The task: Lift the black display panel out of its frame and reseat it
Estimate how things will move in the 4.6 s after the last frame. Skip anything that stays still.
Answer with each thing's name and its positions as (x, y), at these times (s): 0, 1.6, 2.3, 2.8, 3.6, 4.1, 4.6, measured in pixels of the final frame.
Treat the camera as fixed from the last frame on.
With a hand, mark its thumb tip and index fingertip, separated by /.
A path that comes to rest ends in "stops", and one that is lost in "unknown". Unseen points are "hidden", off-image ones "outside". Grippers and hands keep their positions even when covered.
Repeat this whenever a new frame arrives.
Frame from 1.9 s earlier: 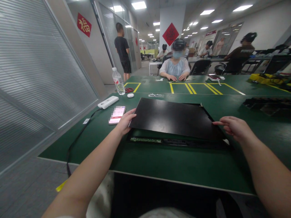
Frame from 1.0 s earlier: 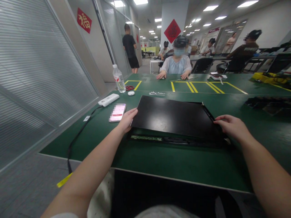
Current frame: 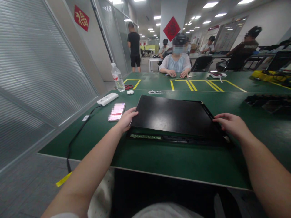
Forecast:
left hand: (140, 113)/(141, 107) (139, 115)/(138, 109) (139, 119)/(139, 115) stops

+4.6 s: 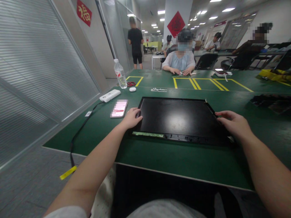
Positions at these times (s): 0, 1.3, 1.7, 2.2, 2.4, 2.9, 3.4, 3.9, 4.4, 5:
left hand: (142, 117)/(141, 111) (142, 116)/(142, 110) (137, 115)/(136, 112) (136, 115)/(139, 112) (137, 112)/(141, 110) (138, 111)/(138, 106) (142, 109)/(138, 106) (143, 107)/(141, 105) (141, 107)/(143, 106) (143, 111)/(143, 105)

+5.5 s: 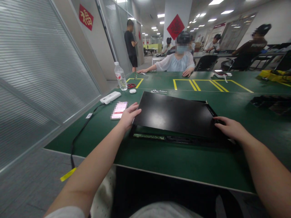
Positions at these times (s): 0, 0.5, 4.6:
black display panel: (178, 114) (179, 111) (247, 108)
left hand: (143, 110)/(142, 106) (141, 109)/(141, 103) (142, 117)/(144, 114)
right hand: (215, 123)/(213, 119) (217, 117)/(218, 118) (257, 116)/(265, 116)

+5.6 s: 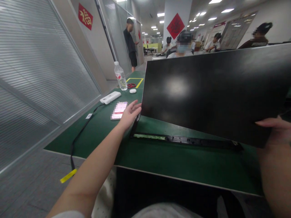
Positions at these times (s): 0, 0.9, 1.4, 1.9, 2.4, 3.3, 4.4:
black display panel: hidden (173, 112) (172, 112) (174, 113) (177, 113) (179, 114) (179, 115)
left hand: (142, 108)/(138, 100) (126, 105)/(132, 97) (128, 105)/(133, 99) (135, 106)/(139, 100) (139, 107)/(141, 103) (141, 107)/(141, 106) (142, 107)/(143, 105)

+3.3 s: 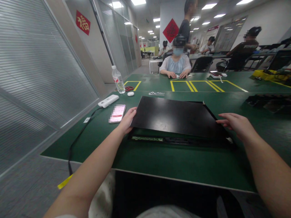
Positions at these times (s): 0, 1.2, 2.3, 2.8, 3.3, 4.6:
left hand: (139, 110)/(139, 108) (139, 110)/(140, 108) (141, 114)/(138, 111) (140, 114)/(138, 111) (140, 114)/(138, 112) (140, 121)/(139, 119)
right hand: (220, 116)/(218, 116) (218, 120)/(216, 119) (217, 121)/(214, 122) (216, 121)/(213, 122) (217, 121)/(214, 122) (218, 121)/(216, 117)

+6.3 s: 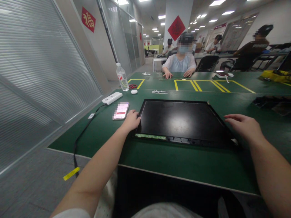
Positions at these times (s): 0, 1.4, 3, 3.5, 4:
black display panel: (180, 119) (180, 115) (181, 114) (180, 113) (181, 111)
left hand: (140, 118)/(140, 116) (142, 110)/(141, 106) (142, 112)/(145, 106) (146, 112)/(144, 107) (145, 110)/(144, 103)
right hand: (226, 120)/(224, 120) (220, 123)/(222, 122) (222, 124)/(221, 122) (220, 122)/(221, 118) unknown

